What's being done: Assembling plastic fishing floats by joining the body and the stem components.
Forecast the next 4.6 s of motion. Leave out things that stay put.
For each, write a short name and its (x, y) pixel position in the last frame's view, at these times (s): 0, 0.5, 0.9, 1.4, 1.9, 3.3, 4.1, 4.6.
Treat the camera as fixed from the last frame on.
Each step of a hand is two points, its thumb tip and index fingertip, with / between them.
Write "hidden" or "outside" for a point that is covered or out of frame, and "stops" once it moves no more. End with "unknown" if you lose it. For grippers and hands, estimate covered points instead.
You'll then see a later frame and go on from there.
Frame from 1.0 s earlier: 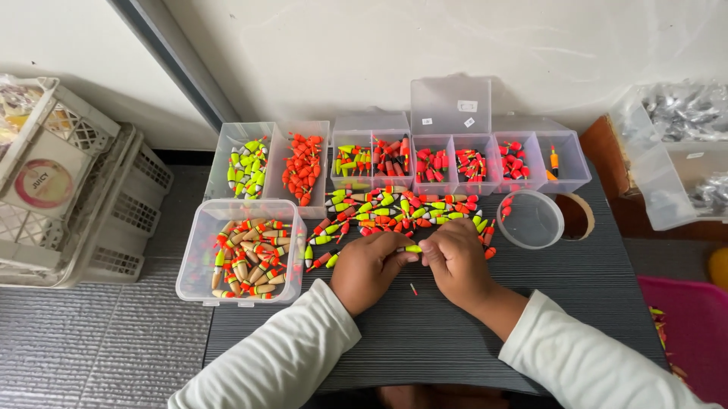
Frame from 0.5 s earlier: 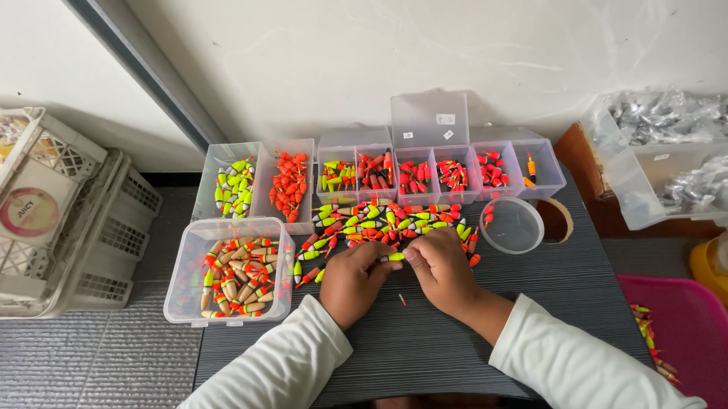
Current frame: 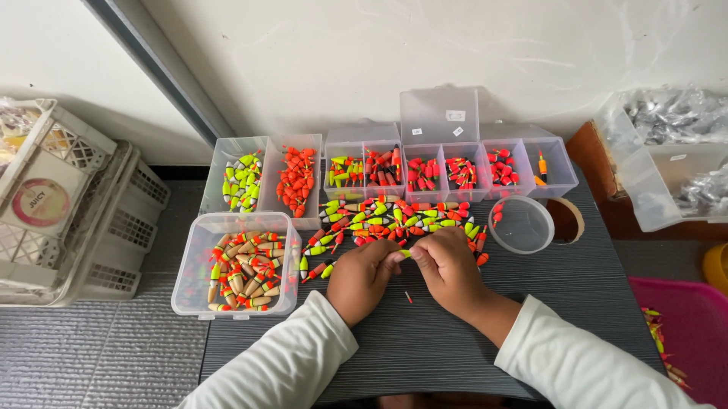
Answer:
left hand: (401, 255)/(403, 252) (400, 256)/(404, 251) (396, 253)/(403, 246) (396, 255)/(402, 252) (396, 252)/(402, 255) (299, 225)/(282, 203) (394, 252)/(394, 264) (391, 249)/(394, 259)
right hand: (412, 250)/(415, 260) (413, 247)/(415, 258) (413, 249)/(415, 260) (412, 251)/(414, 263) (413, 250)/(414, 261) (404, 258)/(404, 250) (402, 262)/(405, 254) (401, 259)/(403, 246)

